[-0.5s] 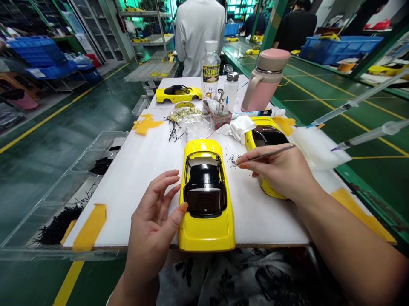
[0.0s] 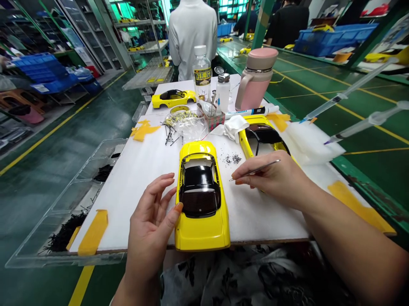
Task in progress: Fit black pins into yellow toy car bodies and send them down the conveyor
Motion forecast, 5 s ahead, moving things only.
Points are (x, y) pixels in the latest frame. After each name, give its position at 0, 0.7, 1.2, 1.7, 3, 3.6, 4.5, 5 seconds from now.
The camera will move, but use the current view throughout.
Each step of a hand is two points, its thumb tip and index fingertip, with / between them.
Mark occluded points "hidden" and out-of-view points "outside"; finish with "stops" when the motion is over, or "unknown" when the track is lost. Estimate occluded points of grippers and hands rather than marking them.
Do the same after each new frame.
metal tweezers: (256, 170) (257, 170) (258, 178) (259, 181) (257, 184) (254, 164) (238, 156) (259, 154)
right hand: (238, 178)/(233, 181) (236, 180)/(234, 181) (238, 182)/(232, 184) (237, 186)/(232, 186) (236, 186)/(231, 189) (233, 180)/(232, 181) (222, 177)/(221, 180) (234, 173)/(231, 173)

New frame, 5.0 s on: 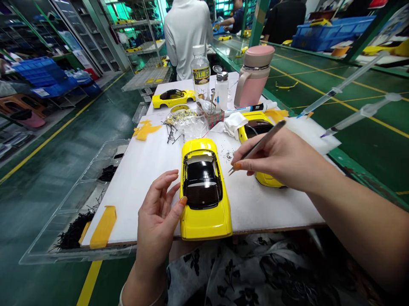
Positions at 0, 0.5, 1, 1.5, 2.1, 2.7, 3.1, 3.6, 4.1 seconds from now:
metal tweezers: (258, 147) (241, 192) (231, 199) (232, 200) (231, 202) (234, 198) (231, 201) (245, 191) (240, 194)
right hand: (235, 167)/(232, 167) (238, 192)/(221, 179) (236, 197)/(225, 178) (237, 197)/(223, 180) (236, 197)/(224, 180) (239, 195)/(226, 177) (236, 197)/(224, 180) (241, 188)/(225, 177) (238, 191)/(223, 182)

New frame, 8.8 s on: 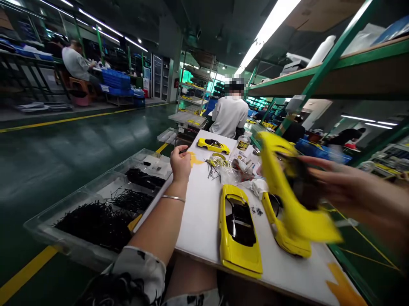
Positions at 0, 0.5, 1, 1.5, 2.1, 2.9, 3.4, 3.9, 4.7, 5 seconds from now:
metal tweezers: hidden (218, 151) (344, 227) (299, 250) (302, 254) (298, 251) (300, 251) (300, 251) (296, 251) (295, 253)
left hand: (188, 155)/(185, 148) (187, 155)/(185, 148) (209, 164)/(208, 157) (205, 164)/(202, 156) (206, 166)/(204, 157) (209, 167)/(207, 160) stops

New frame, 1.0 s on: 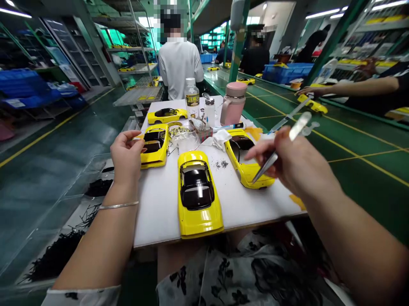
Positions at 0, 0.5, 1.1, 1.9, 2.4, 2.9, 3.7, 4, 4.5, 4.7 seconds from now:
metal tweezers: (281, 148) (256, 187) (258, 189) (255, 188) stops
right hand: (270, 128)/(246, 159) (242, 184)/(237, 184) (243, 188)/(237, 188) (239, 188)/(234, 187) (239, 186)/(234, 185) (240, 187)/(236, 186) stops

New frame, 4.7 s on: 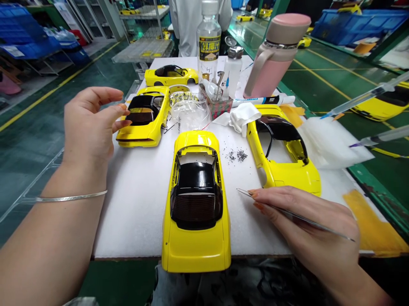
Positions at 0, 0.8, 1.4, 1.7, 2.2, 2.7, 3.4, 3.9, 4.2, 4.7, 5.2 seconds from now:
metal tweezers: (295, 215) (291, 215) (299, 211) (298, 179) (278, 163) (255, 177) (248, 177) (262, 184) (259, 193) stops
right hand: (260, 203)/(255, 202) (259, 203)/(252, 203) (264, 201)/(258, 200) (257, 177)/(258, 177) (250, 173)/(250, 178) (238, 187)/(236, 190) (233, 185)/(227, 189) (240, 188)/(237, 193) (245, 194)/(235, 200) (243, 193)/(233, 198) (242, 192)/(232, 199)

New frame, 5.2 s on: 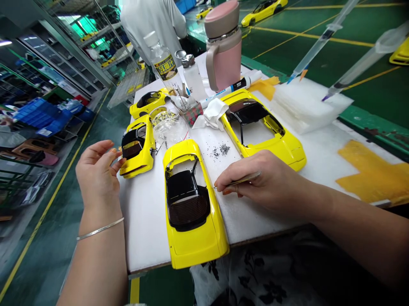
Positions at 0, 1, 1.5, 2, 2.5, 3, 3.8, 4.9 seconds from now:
metal tweezers: (238, 181) (257, 187) (268, 237) (258, 240) (255, 243) (255, 237) (256, 228) (249, 245)
right hand: (226, 184)/(216, 194) (234, 185)/(219, 195) (254, 214)/(224, 209) (245, 219)/(219, 212) (243, 219)/(219, 214) unknown

